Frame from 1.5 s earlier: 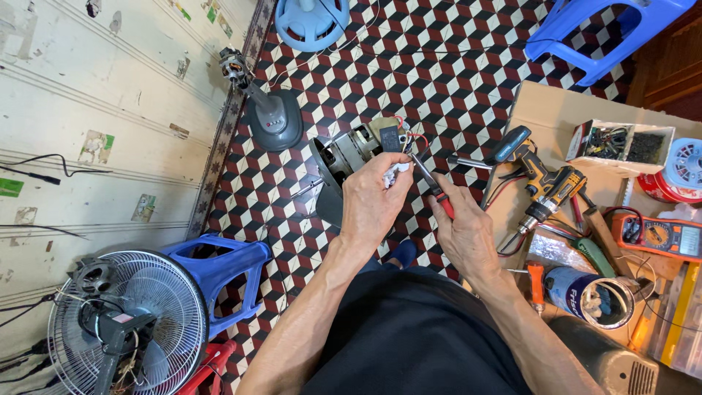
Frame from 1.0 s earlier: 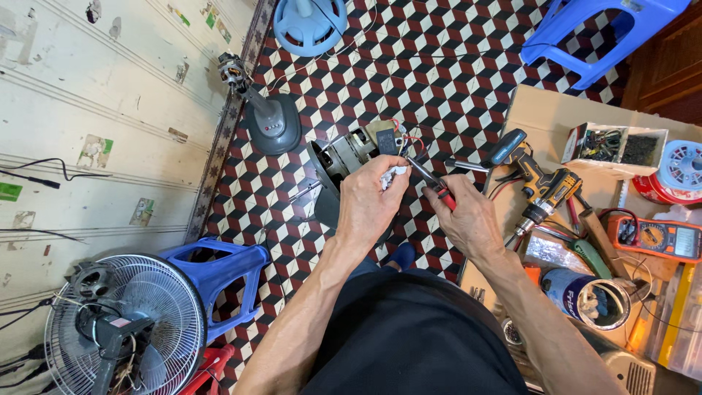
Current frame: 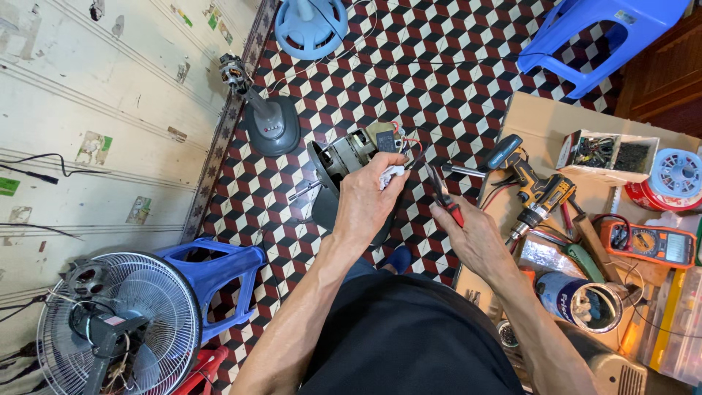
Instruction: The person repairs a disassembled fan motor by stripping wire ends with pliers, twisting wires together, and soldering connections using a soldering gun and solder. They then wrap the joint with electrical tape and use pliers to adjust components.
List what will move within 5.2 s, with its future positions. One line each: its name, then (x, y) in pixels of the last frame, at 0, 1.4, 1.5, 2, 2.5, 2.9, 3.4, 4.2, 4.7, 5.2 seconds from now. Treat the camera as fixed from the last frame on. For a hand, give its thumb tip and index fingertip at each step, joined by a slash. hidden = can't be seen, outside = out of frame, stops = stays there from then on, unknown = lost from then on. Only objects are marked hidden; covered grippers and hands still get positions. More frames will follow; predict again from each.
red-handled pliers: (443, 197) (500, 346) (519, 382) (532, 380) (543, 377) stops
small crumpled white wrapper: (391, 174) (425, 146) (427, 144) (419, 188) (412, 226) (390, 234) (379, 235) (379, 225) stops
fan motor lead wires: (410, 160) (449, 144) (453, 140) (471, 172) (419, 159) (422, 154) (417, 158) (399, 183) (399, 182) (401, 177)
left hand: (406, 173)/(401, 159) (450, 149)/(441, 141) (453, 148)/(445, 140) (462, 154)/(463, 148) (422, 188)/(430, 181) (398, 203)/(405, 200) (386, 204)/(394, 202) (385, 194)/(387, 194) stops
right hand: (436, 211)/(441, 205) (500, 343)/(487, 347) (520, 373)/(507, 372) (582, 392)/outside (480, 152)/(466, 155) (442, 146)/(440, 154) (442, 157)/(440, 157) (406, 200)/(405, 185) (395, 196)/(393, 192) (410, 187)/(409, 180)

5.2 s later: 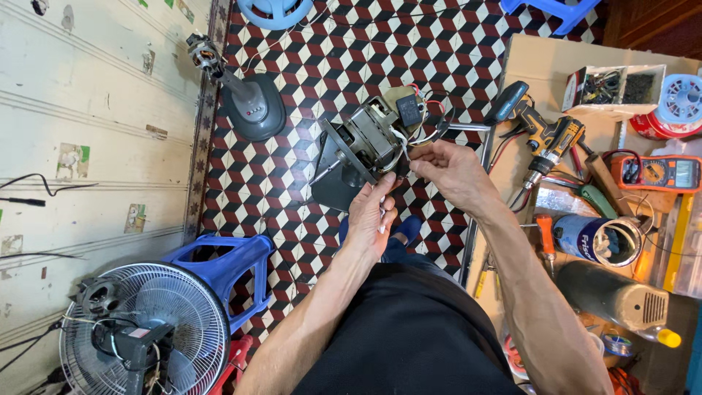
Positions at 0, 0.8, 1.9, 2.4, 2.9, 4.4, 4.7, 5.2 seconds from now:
red-handled pliers: (558, 331) (558, 331) (558, 331) (589, 331) (605, 330) (441, 179) (440, 176) (439, 174)
small crumpled white wrapper: (383, 212) (396, 204) (395, 176) (402, 172) (414, 188) stops
fan motor lead wires: (404, 156) (409, 152) (417, 129) (427, 123) (438, 139) (429, 135) (429, 131) (430, 129)
left hand: (389, 177)/(389, 179) (393, 169)/(397, 171) (405, 143)/(408, 143) (418, 138)/(417, 138) (428, 153)/(429, 156) (423, 149)/(422, 153) stops
right hand: (415, 166)/(412, 158) (425, 168)/(417, 154) (558, 282)/(563, 279) (591, 332)/(599, 347) (600, 330)/(607, 341) (432, 194)/(443, 175) (428, 189)/(442, 167) (425, 183)/(433, 184)

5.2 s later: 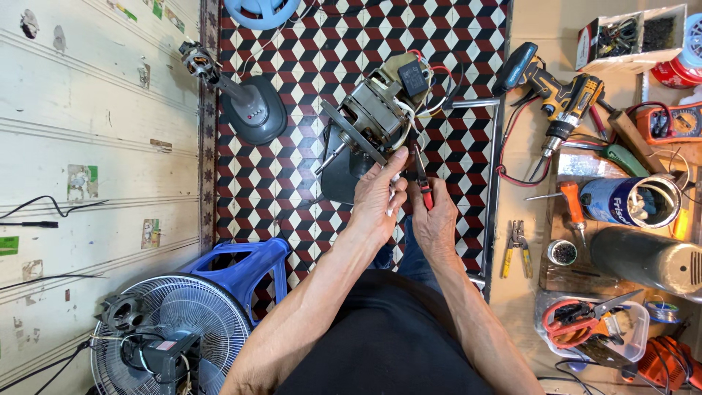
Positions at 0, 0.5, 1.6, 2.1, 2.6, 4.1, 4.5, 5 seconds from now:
red-handled pliers: (422, 180) (435, 191) hidden (588, 320) hidden hidden hidden hidden
small crumpled white wrapper: (392, 195) (392, 193) hidden (402, 192) (392, 185) (412, 193) stops
fan motor lead wires: (407, 134) (412, 135) (400, 136) (420, 139) (406, 132) (399, 131) stops
right hand: (412, 187)/(421, 187) (425, 199)/(431, 191) (581, 301)/(579, 305) (473, 187)/(470, 176) (418, 136)/(415, 134) (411, 132)/(409, 134) stops

